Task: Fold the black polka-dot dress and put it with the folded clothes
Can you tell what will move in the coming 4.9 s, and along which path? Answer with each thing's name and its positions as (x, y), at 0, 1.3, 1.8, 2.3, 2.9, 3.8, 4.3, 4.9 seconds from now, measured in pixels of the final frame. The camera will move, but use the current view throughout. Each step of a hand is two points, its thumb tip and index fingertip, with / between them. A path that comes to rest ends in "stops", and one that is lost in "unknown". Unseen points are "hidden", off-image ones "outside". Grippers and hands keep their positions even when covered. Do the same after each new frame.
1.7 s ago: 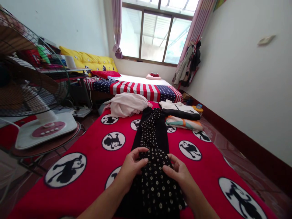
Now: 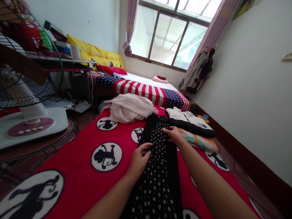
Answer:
black polka-dot dress: (156, 164) (153, 180) (158, 164) (155, 162) (157, 172) (157, 164) (157, 160) (152, 158)
left hand: (151, 151)/(153, 144) (160, 145)/(165, 139) (165, 145)/(167, 136) (146, 143)/(153, 138) (124, 171)/(139, 169) unknown
right hand: (163, 128)/(167, 127) (156, 186)/(151, 171) (154, 190)/(150, 171) (155, 190)/(151, 174) (182, 207)/(171, 194) unknown

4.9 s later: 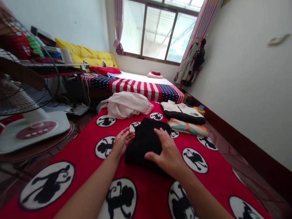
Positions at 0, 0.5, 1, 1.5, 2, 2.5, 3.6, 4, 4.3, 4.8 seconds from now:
black polka-dot dress: (147, 144) (151, 142) (157, 149) (163, 154) stops
left hand: (130, 131)/(130, 128) (127, 133)/(127, 129) (118, 131)/(118, 128) (125, 131)/(126, 131) (140, 147)/(137, 144) (137, 139)/(134, 139) (154, 163)/(153, 140) (157, 161)/(156, 156) (161, 170)/(161, 170) (168, 183)/(170, 180)
right hand: (148, 152)/(155, 131) (155, 143)/(154, 135) unknown

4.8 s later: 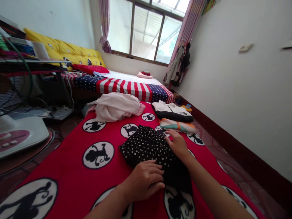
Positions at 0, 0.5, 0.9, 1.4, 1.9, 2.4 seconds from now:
black polka-dot dress: (156, 156) (159, 156) (160, 161) (171, 118) (177, 94) (176, 109)
left hand: (163, 185)/(165, 181) (138, 149)/(140, 144) (137, 148)/(139, 144) (132, 144)/(134, 140) (136, 147)/(137, 142) (137, 148)/(138, 144)
right hand: (166, 138)/(164, 134) (180, 150)/(180, 151) (179, 161)/(173, 157) unknown

